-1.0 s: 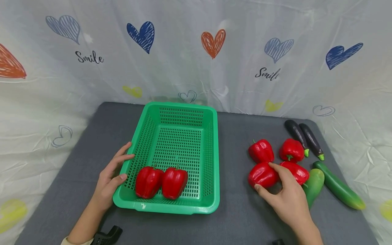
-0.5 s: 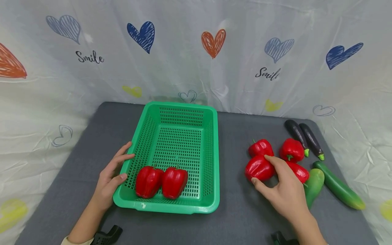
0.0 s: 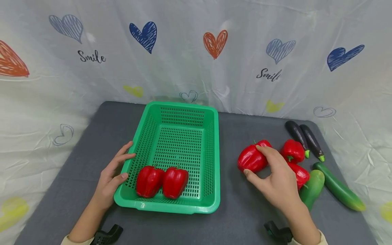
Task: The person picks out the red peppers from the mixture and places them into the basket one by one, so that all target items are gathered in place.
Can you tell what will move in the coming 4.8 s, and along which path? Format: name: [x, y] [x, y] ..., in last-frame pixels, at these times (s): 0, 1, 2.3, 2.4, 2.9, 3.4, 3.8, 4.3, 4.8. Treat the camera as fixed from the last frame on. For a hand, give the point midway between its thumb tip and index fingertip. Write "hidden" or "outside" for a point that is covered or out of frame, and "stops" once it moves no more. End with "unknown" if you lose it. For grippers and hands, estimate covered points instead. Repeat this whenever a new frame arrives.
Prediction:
red bell pepper: [252, 159] [223, 138] [182, 128] [180, 128] [170, 131] [162, 137] [161, 142] [160, 148] [158, 151]
right hand: [250, 161] [219, 138] [179, 127] [177, 126] [166, 130] [158, 136] [157, 141] [156, 148] [154, 152]

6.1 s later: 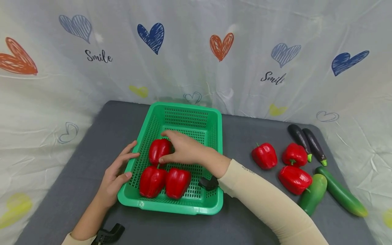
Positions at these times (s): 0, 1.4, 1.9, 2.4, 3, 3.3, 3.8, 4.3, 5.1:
right hand: [159, 147] [165, 140] [185, 136] [214, 133] [251, 144] [263, 150] [278, 164] [296, 174] [299, 176]

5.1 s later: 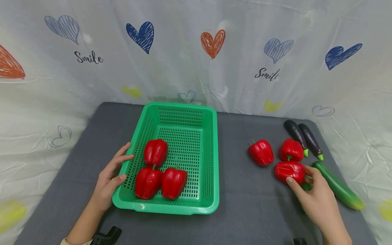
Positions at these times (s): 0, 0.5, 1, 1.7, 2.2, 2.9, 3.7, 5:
red bell pepper: [290, 173] [285, 169] [284, 169] [286, 168] [287, 168] [279, 163] [258, 157] [221, 147]
right hand: [296, 172] [288, 168] [286, 168] [290, 168] [291, 167] [280, 161] [262, 156] [228, 145]

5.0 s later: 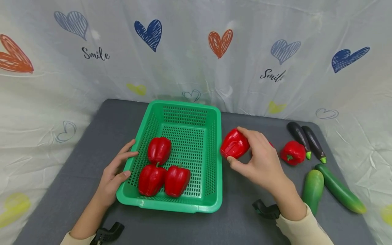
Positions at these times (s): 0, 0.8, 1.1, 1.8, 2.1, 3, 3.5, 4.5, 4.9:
red bell pepper: [235, 144] [213, 140] [206, 139] [194, 139] [189, 138] [182, 140] [181, 145] [180, 149] [182, 151]
right hand: [232, 144] [210, 141] [203, 139] [190, 138] [184, 136] [177, 138] [176, 144] [175, 149] [175, 146]

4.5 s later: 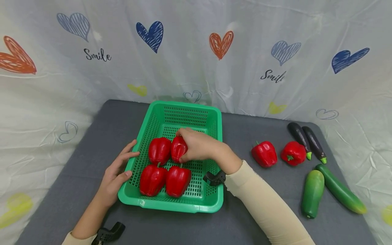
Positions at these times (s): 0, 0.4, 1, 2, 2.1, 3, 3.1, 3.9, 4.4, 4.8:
right hand: [176, 149] [176, 146] [175, 145] [173, 148] [173, 148] [183, 140] [186, 139] [213, 138] [235, 138] [250, 143]

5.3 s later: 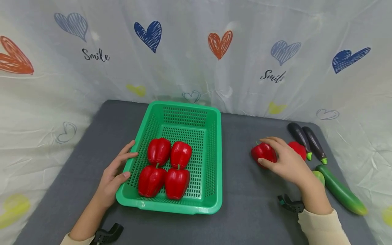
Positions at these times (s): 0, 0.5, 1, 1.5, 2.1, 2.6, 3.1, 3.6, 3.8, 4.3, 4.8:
red bell pepper: [264, 154] [264, 158] [263, 159] [263, 159] [262, 159] [258, 158] [254, 154] [250, 149] [247, 146] [237, 138] [224, 131]
right hand: [258, 151] [263, 157] [264, 160] [263, 160] [263, 160] [258, 160] [255, 155] [250, 150] [248, 147] [237, 138] [224, 132]

